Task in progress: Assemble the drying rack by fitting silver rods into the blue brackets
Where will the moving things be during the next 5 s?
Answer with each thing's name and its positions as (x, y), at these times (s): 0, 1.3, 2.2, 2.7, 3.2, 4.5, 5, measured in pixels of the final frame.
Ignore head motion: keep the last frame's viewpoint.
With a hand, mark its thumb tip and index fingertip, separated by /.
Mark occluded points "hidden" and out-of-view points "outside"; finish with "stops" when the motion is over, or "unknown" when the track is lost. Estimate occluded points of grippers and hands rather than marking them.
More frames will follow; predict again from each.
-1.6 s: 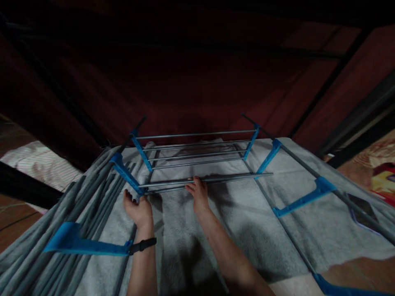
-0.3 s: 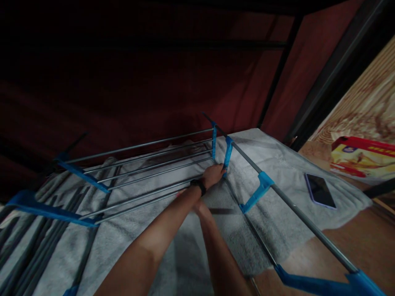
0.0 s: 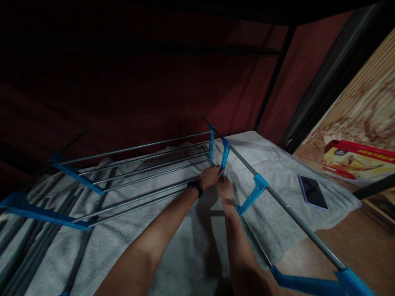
right hand: (218, 174)/(220, 172) (224, 174)/(221, 170) (222, 174)/(220, 170) (222, 171)/(219, 170) (223, 174)/(219, 170) (228, 168)/(220, 165) (227, 167)/(219, 167)

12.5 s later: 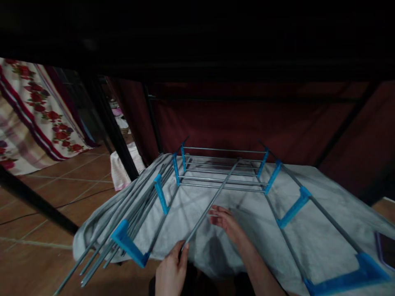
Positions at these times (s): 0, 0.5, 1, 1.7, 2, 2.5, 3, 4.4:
silver metal rod: (216, 197) (214, 188) (215, 187) (212, 185) (212, 183) (220, 179) (222, 179) (225, 177)
left hand: (186, 248)/(187, 245) (182, 208)/(179, 206) (180, 196)/(179, 192) (182, 191)/(168, 181) (181, 189)/(162, 186) (179, 189)/(174, 187) (180, 190)/(176, 188) (177, 178)/(170, 172)
right hand: (216, 211)/(212, 208) (213, 185)/(212, 188) (208, 185)/(208, 185) (204, 183)/(205, 183) (203, 181)/(204, 182) (202, 178)/(203, 183) (204, 178)/(204, 187) (206, 171)/(204, 173)

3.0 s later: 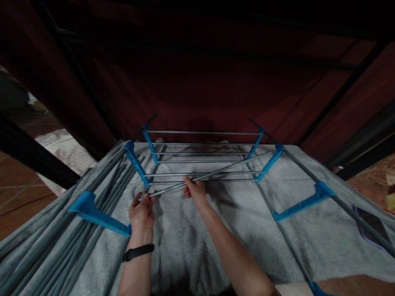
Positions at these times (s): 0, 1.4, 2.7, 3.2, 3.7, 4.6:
silver metal rod: (209, 174) (215, 175) (209, 172) (211, 171) (211, 165) (206, 165)
left hand: (149, 196)/(142, 195) (141, 182)/(129, 172) (146, 181)/(134, 169) stops
right hand: (185, 176)/(185, 188) (185, 170)/(183, 171) (187, 167)/(187, 169) (187, 167)/(186, 168) (187, 163)/(186, 167) (189, 161)/(187, 166)

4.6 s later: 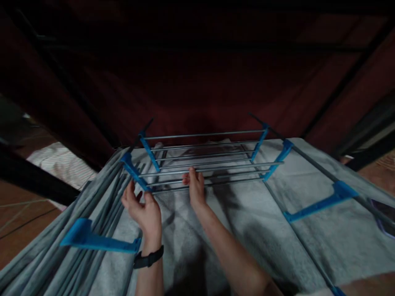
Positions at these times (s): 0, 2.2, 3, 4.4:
silver metal rod: (210, 169) (199, 167) stops
drying rack frame with blue brackets: (207, 173) (223, 166) stops
left hand: (150, 191)/(134, 180) (281, 164)/(271, 166) (277, 163)/(272, 166) (275, 162)/(270, 166)
right hand: (192, 167)/(190, 173) (276, 167)/(274, 159) (276, 166)/(273, 161) (273, 167)/(270, 162)

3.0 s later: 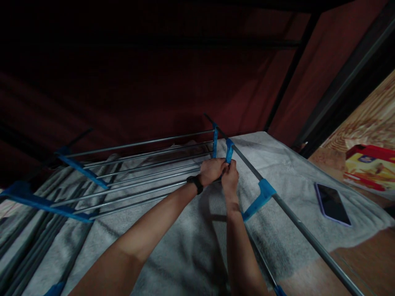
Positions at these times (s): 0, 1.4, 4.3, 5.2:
silver metal rod: (149, 181) (148, 180) (174, 178) (174, 178)
drying rack frame with blue brackets: (170, 178) (169, 178) (171, 183) (170, 192)
left hand: (227, 165)/(224, 168) (224, 164)/(222, 168) (71, 222)/(48, 209) outside
right hand: (228, 168)/(226, 162) (225, 169)/(224, 163) (222, 168)/(228, 160) (157, 274)/(156, 249)

